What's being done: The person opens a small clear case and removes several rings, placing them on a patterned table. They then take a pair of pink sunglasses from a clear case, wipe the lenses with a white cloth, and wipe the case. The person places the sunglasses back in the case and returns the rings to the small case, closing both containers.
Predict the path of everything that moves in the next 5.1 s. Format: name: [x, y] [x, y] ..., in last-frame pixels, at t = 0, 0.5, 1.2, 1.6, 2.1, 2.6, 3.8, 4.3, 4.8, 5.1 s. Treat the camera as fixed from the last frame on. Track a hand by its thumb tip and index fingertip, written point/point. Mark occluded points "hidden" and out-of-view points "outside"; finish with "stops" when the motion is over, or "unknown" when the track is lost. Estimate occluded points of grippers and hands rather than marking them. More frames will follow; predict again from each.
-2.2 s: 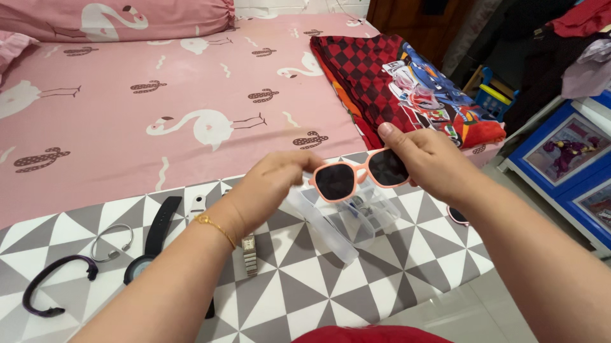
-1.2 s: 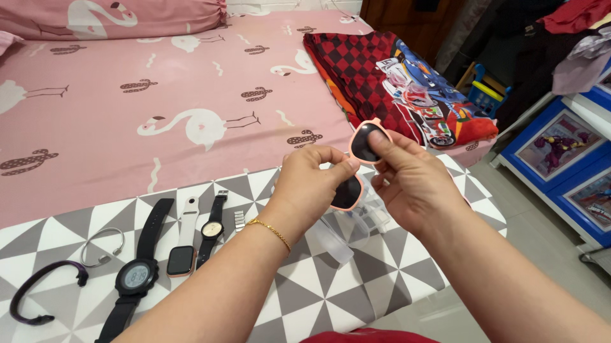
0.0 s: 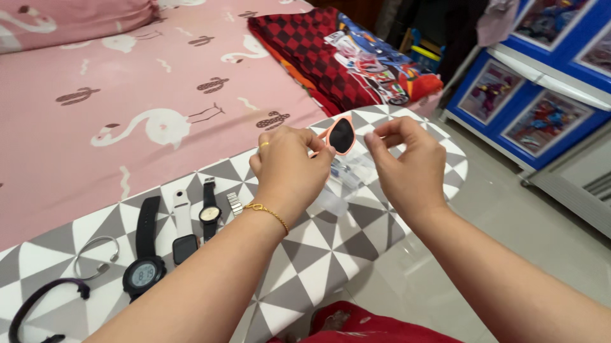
peach-pink sunglasses: [331, 152] [365, 149] [383, 151] [382, 143] [401, 142] [406, 172] [441, 168] [446, 176] [473, 202] [477, 208]
white cloth: hidden hidden hidden hidden hidden hidden [488, 138] [487, 173] [475, 187] [468, 180]
left hand: [331, 153]/[324, 160] [363, 152]/[351, 143] [383, 152]/[363, 144] [383, 141]/[361, 139] [397, 150]/[384, 133] [408, 174]/[384, 171] [442, 165]/[426, 175] [448, 175]/[434, 181] [479, 188]/[467, 195] [486, 191]/[478, 202]
right hand: [372, 140]/[379, 142] [377, 161]/[399, 117] [401, 150]/[423, 101] [399, 143]/[425, 95] [413, 137]/[436, 95] [409, 198]/[409, 174] [508, 100]/[535, 92] [515, 149]/[479, 148] [476, 167]/[467, 162] [477, 159]/[455, 161]

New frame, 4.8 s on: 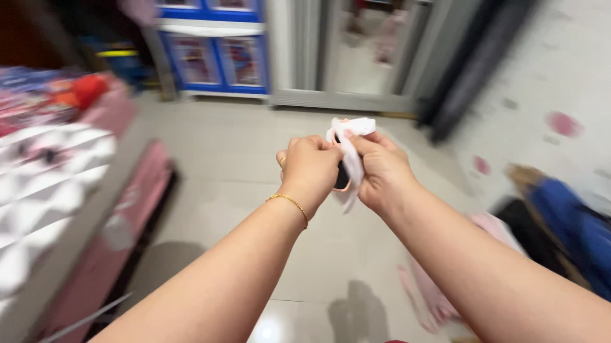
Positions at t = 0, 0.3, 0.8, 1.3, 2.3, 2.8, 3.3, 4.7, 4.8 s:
peach-pink sunglasses: [341, 162] [340, 166] [335, 168] [331, 154] [286, 103] [274, 86] [268, 80] [254, 76] [251, 71]
white cloth: [351, 152] [353, 149] [344, 161] [344, 145] [304, 104] [291, 87] [290, 90] [294, 82] [287, 84]
left hand: [344, 148]/[339, 157] [346, 150]/[344, 162] [336, 155]/[334, 162] [331, 140]/[330, 148] [292, 87]/[291, 101] [281, 79]/[277, 89] [269, 74]/[267, 87] [251, 69]/[256, 75] [246, 65]/[252, 71]
right hand: [348, 131]/[349, 130] [356, 127]/[346, 131] [346, 133]/[337, 134] [340, 123]/[334, 126] [302, 75]/[297, 78] [298, 62]/[299, 67] [295, 67]/[294, 71] [299, 64]/[299, 68] [298, 63]/[294, 68]

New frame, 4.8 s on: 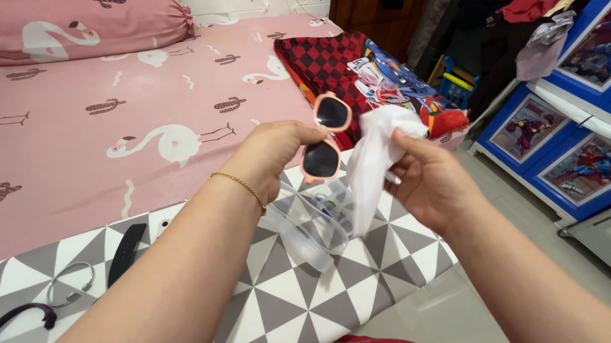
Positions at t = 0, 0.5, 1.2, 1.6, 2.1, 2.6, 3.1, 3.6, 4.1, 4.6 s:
peach-pink sunglasses: [327, 136] [333, 131] [338, 123] [330, 120] [321, 117] [329, 115] [333, 123] [328, 131] [322, 123] [317, 113]
white cloth: [376, 155] [351, 165] [333, 181] [338, 174] [333, 167] [336, 158] [330, 181] [314, 189] [308, 169] [340, 160]
left hand: [321, 131]/[326, 136] [333, 131]/[337, 137] [348, 137]/[368, 138] [327, 119]/[340, 123] [313, 112]/[328, 115] [329, 118]/[343, 121] [329, 135]/[345, 134] [318, 129]/[333, 138] [316, 123]/[335, 134] [309, 104]/[337, 113]
right hand: [398, 131]/[383, 130] [353, 145]/[343, 143] [344, 148]/[339, 137] [352, 143]/[344, 135] [354, 141]/[349, 130] [346, 128]/[339, 123] [342, 148]/[336, 139] [325, 160]/[320, 144] [332, 152]/[326, 141] [375, 125]/[380, 130]

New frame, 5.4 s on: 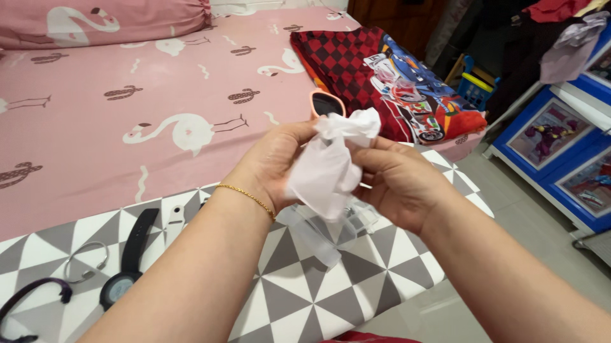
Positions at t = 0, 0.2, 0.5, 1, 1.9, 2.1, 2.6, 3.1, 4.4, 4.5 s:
peach-pink sunglasses: [328, 116] [315, 131] [318, 162] [323, 156] [348, 150] [345, 156] [360, 155] [360, 165] [349, 156] [346, 155]
white cloth: [332, 160] [353, 152] [350, 142] [386, 159] [404, 214] stops
clear glasses case: [313, 232] [313, 232] [313, 232] [313, 232] [313, 232] [313, 232] [313, 232] [313, 232] [315, 216] [316, 216]
left hand: [325, 112]/[345, 119] [308, 121]/[318, 131] [327, 143]/[337, 151] [326, 162]/[330, 172] [351, 160]/[349, 167] [350, 160]/[344, 169] [341, 131]/[332, 151] [344, 132]/[342, 156] [289, 206]/[272, 171] [295, 207]/[261, 171]
right hand: [351, 154]/[343, 140] [367, 141]/[361, 131] [348, 125]/[346, 121] [398, 146]/[402, 144] [393, 112]/[372, 129] [389, 122]/[374, 133] [403, 126]/[382, 134] [394, 138]/[380, 144] [386, 155]/[391, 165] [394, 156]/[400, 158]

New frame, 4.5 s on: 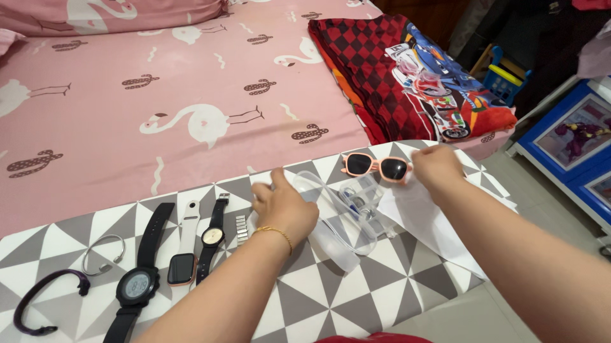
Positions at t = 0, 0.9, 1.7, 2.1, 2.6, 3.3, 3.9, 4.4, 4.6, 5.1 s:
white cloth: [425, 219] [425, 219] [400, 213] [348, 192] [313, 168] [343, 151] [338, 196] [333, 127] [341, 147] [344, 147]
clear glasses case: [332, 221] [313, 210] [318, 228] [316, 200] [307, 210] [322, 198] [313, 191] [330, 191] [322, 192] [326, 189]
left hand: [309, 210]/[275, 172] [292, 200]/[290, 200] [323, 199]/[319, 202] [310, 180]/[314, 176] [309, 179]/[319, 175] [331, 172]/[343, 166] [313, 145]/[329, 154] [325, 134]/[312, 153] [314, 141]/[303, 155] [321, 140]/[302, 142]
right hand: [414, 157]/[419, 159] [453, 193]/[477, 181] [428, 182]/[423, 174] [353, 178]/[344, 179] [325, 184]/[316, 176] [341, 144]/[338, 140] [347, 157]/[339, 163] [333, 149]/[327, 139] [345, 178]/[328, 166] [350, 182]/[334, 165]

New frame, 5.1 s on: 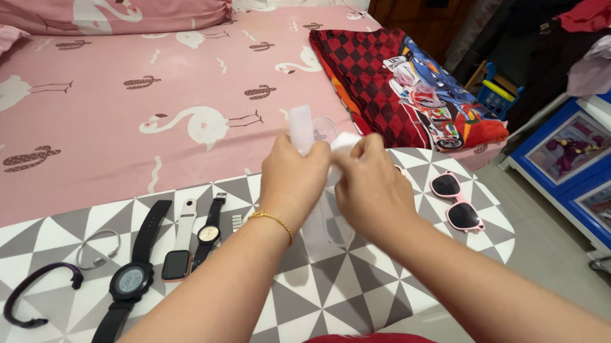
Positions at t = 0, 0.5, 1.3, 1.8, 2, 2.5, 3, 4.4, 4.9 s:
white cloth: [344, 148] [352, 131] [355, 115] [355, 110] [344, 148] [346, 110] [360, 93] [393, 194] [344, 173]
clear glasses case: [325, 186] [331, 185] [335, 178] [335, 171] [322, 161] [330, 162] [337, 162] [326, 151] [330, 178]
left hand: [322, 141]/[303, 143] [328, 148]/[310, 148] [331, 135]/[325, 134] [330, 130]/[332, 134] [315, 118]/[316, 126] [326, 119]/[323, 123] [331, 118]/[333, 122] [305, 110]/[296, 122] [321, 135]/[320, 145]
right hand: [348, 183]/[333, 166] [346, 166]/[338, 149] [348, 159]/[338, 148] [349, 152]/[340, 136] [350, 179]/[344, 170] [349, 145]/[337, 139] [350, 132]/[341, 119] [371, 125]/[384, 147] [350, 158]/[348, 146]

